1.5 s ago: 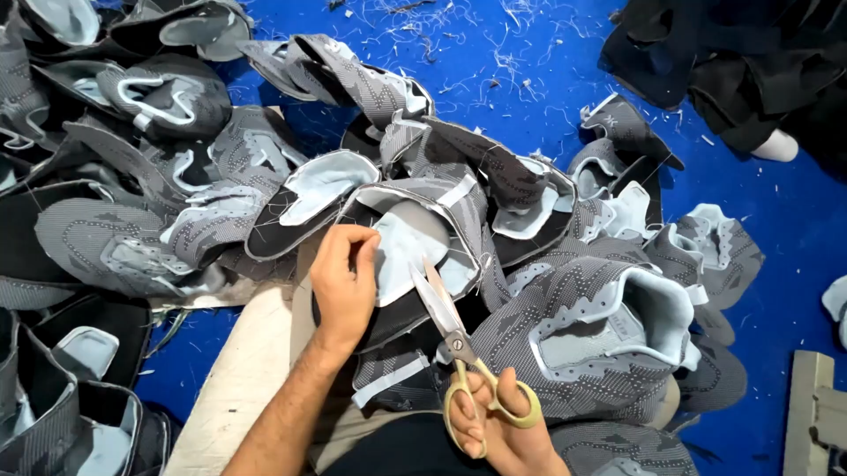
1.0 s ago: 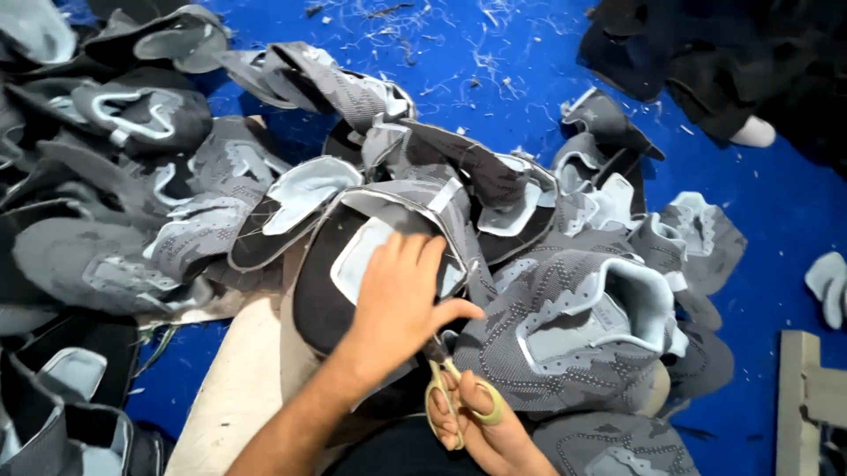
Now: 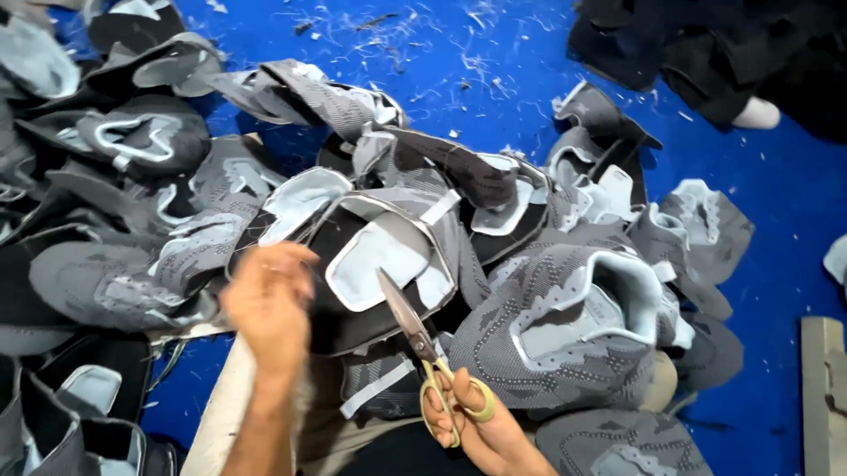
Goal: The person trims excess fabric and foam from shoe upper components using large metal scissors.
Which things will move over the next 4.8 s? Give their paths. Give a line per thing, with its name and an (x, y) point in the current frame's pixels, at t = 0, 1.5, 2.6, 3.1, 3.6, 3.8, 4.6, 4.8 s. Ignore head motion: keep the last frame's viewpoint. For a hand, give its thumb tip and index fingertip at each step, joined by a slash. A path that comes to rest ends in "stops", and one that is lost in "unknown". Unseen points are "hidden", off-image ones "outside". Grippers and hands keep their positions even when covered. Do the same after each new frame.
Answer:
large metal scissors with yellowish handles: (423, 348) (423, 340) (383, 322) (349, 313) (365, 315) (375, 314) (477, 346) (454, 342)
grey knit shoe upper with pale lining: (381, 268) (370, 272) (373, 268) (364, 267) (358, 266) (308, 251) (370, 261) (372, 259)
left hand: (285, 258)/(301, 259) (316, 210)/(313, 205) (286, 233)/(285, 242) (277, 245)/(278, 258) (264, 238)/(263, 227) (230, 224)/(237, 229) (389, 342)/(399, 322) (387, 338)/(384, 328)
right hand: (465, 370)/(442, 405) (457, 368)/(437, 399) (402, 354)/(400, 384) (385, 319)/(371, 371) (413, 331)/(384, 380) (413, 333)/(393, 370) (440, 386)/(446, 386) (434, 393)/(438, 388)

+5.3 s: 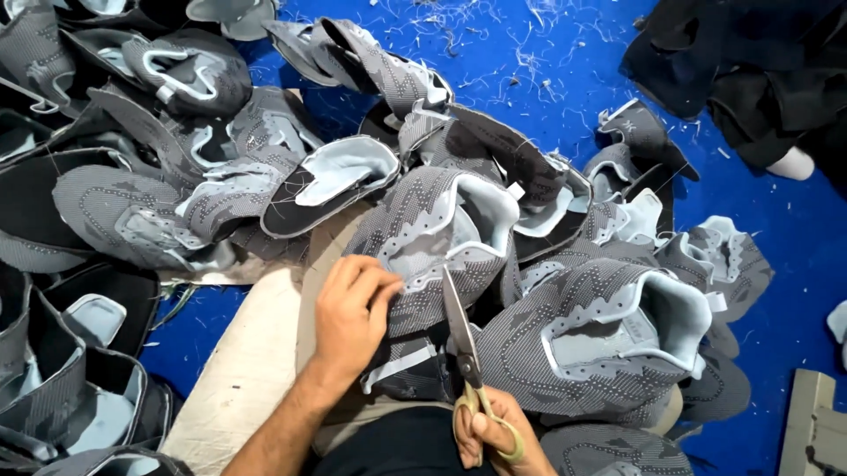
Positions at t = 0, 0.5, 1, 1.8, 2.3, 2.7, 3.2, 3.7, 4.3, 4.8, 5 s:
large metal scissors with yellowish handles: (470, 369) (462, 343) (486, 367) (478, 372) (462, 366) (467, 373) (466, 363) (509, 385) (471, 375) (464, 367) (464, 358)
grey knit shoe upper with pale lining: (430, 249) (441, 255) (434, 253) (435, 255) (431, 258) (428, 257) (432, 262) (425, 195) (424, 278) stops
left hand: (398, 288)/(393, 279) (407, 257)/(379, 214) (396, 255)/(371, 216) (434, 260)/(427, 260) (432, 268)/(426, 266) (412, 260)/(407, 256) (366, 279)/(346, 251) (391, 303)/(384, 295) (418, 325)/(408, 296) (421, 259)/(414, 256) (416, 261)/(411, 256)
right hand: (478, 418)/(472, 429) (508, 376)/(453, 403) (507, 424)/(482, 427) (500, 429)/(477, 433) (476, 422)/(455, 421) (504, 434)/(465, 434) (503, 436)/(451, 412) (502, 456)/(476, 431) (480, 432)/(465, 433) (505, 416)/(467, 436) (502, 387)/(468, 423)

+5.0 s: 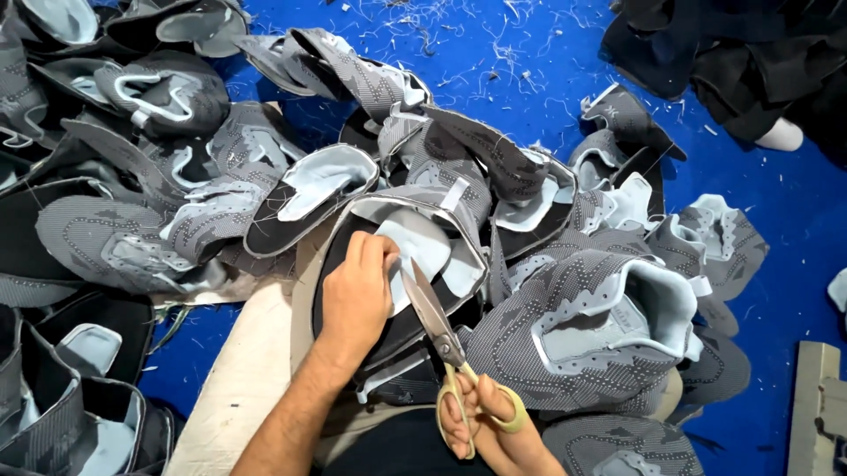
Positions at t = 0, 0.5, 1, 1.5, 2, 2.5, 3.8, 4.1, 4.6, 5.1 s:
large metal scissors with yellowish handles: (450, 350) (458, 369) (469, 349) (457, 377) (445, 343) (454, 375) (454, 389) (432, 373) (482, 342) (480, 342)
grey knit shoe upper with pale lining: (401, 271) (403, 272) (404, 237) (396, 225) (395, 221) (399, 219) (383, 236) (384, 195) (396, 242) (339, 247)
left hand: (394, 256)/(389, 251) (395, 257)/(370, 213) (356, 293)/(369, 270) (387, 310)/(376, 263) (390, 307)/(361, 260) (379, 294)/(371, 284) (328, 264)/(320, 230) (309, 289)/(299, 260) (377, 273)/(323, 227) (313, 262)/(291, 213)
right hand: (489, 377)/(458, 414) (481, 410)/(469, 431) (480, 390)/(465, 406) (502, 417)/(467, 435) (503, 355)/(469, 400) (510, 413)/(467, 434) (502, 460)/(450, 451) (415, 436)/(431, 417) (467, 386)/(464, 391) (463, 386)/(457, 386)

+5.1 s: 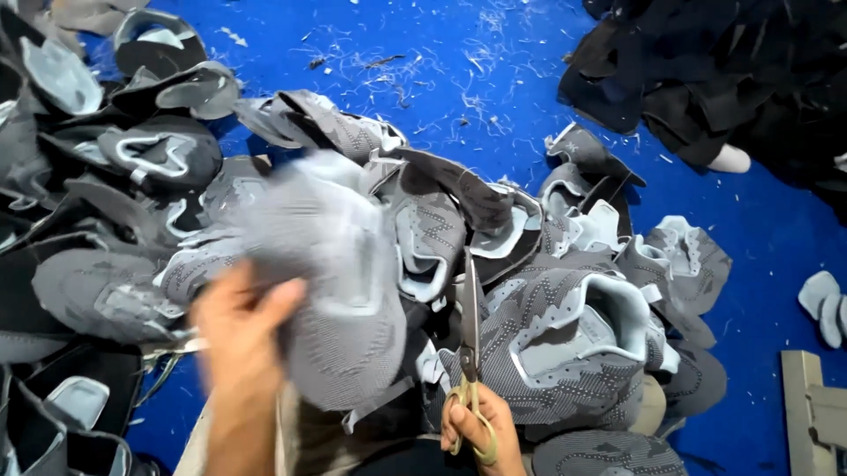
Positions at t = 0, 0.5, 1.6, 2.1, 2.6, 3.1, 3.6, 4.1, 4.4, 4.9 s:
large metal scissors with yellowish handles: (468, 362) (464, 354) (376, 317) (365, 327) (474, 386) (432, 377) (436, 396) (425, 386) (464, 399) (444, 397)
grey knit shoe upper with pale lining: (459, 189) (459, 189) (407, 221) (293, 198) (378, 297) (396, 305) (393, 307) (398, 308) stops
left hand: (300, 293)/(280, 250) (419, 216)/(422, 158) (304, 296)/(290, 275) (244, 323)/(207, 319) (319, 321)/(306, 290) (365, 326)/(351, 290) (369, 308)/(360, 307) (356, 309)/(351, 311) (390, 335)/(383, 303) (387, 318)/(377, 317)
right hand: (455, 407)/(450, 409) (445, 397)/(445, 402) (423, 360)/(390, 388) (398, 380)/(362, 385) (487, 450)/(454, 434) (441, 421)/(434, 438) (475, 432)/(443, 453) (470, 412)/(451, 444) (521, 427)/(474, 455) (498, 414)/(472, 457)

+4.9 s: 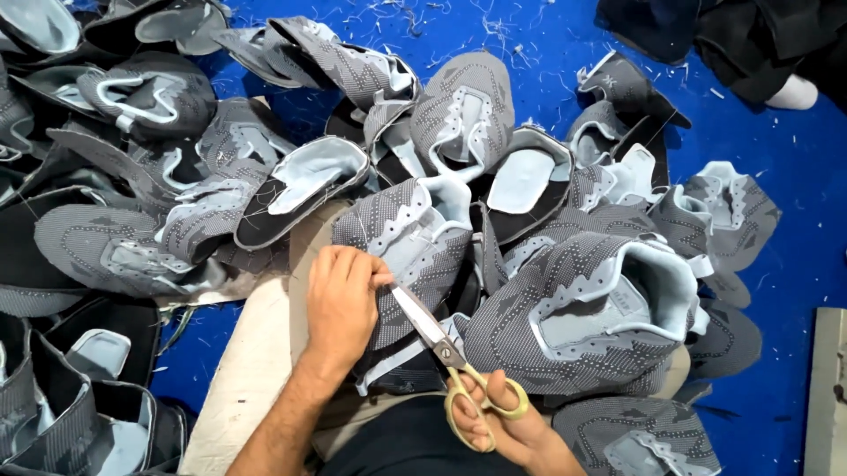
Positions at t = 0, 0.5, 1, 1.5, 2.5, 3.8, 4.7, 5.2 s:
large metal scissors with yellowish handles: (447, 353) (444, 358) (437, 358) (439, 360) (468, 339) (470, 341) (483, 350) (435, 334)
grey knit shoe upper with pale lining: (400, 255) (397, 260) (396, 265) (405, 264) (412, 264) (402, 229) (394, 228) (402, 228)
left hand: (389, 273)/(377, 271) (368, 269)/(353, 259) (355, 259)/(319, 216) (421, 250)/(432, 228) (355, 230)/(329, 207) (402, 274)/(399, 248) (350, 243)/(351, 244) (382, 237)/(379, 234)
right hand: (502, 372)/(474, 412) (491, 388)/(464, 415) (477, 391)/(455, 417) (473, 393)/(454, 417) (508, 375)/(476, 396) (457, 397)/(457, 403) (536, 409)/(486, 414) (477, 366)/(447, 395)

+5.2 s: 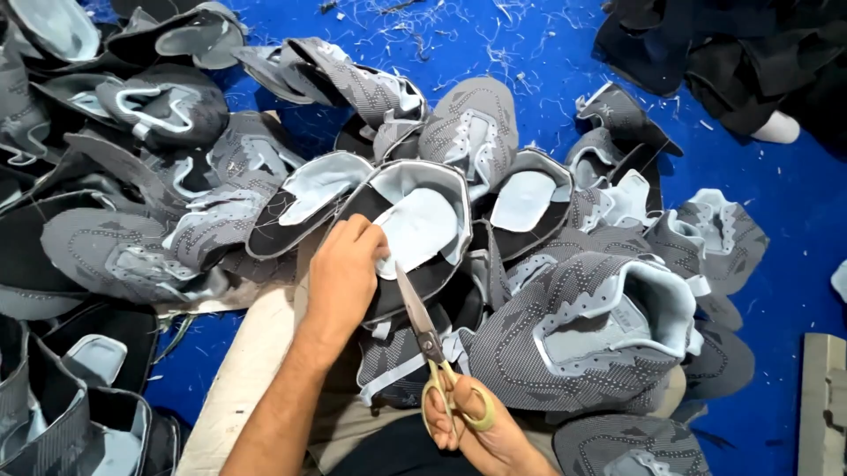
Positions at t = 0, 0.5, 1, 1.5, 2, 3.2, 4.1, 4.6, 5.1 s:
large metal scissors with yellowish handles: (430, 346) (429, 334) (421, 326) (420, 340) (414, 341) (441, 316) (421, 335) (419, 341) (414, 336)
left hand: (380, 249)/(378, 247) (362, 252)/(362, 246) (351, 243)/(346, 247) (342, 256)/(312, 225) (331, 248)/(313, 223) (382, 218)/(377, 218) (313, 181)/(312, 178) (221, 202)/(223, 187) (362, 170)/(354, 170)
right hand: (472, 379)/(441, 408) (474, 353)/(445, 385) (463, 348)/(440, 384) (456, 366)/(437, 399) (447, 372)/(427, 400) (479, 353)/(447, 374) (436, 367)/(431, 394) (427, 374)/(425, 395) (424, 371)/(422, 393)

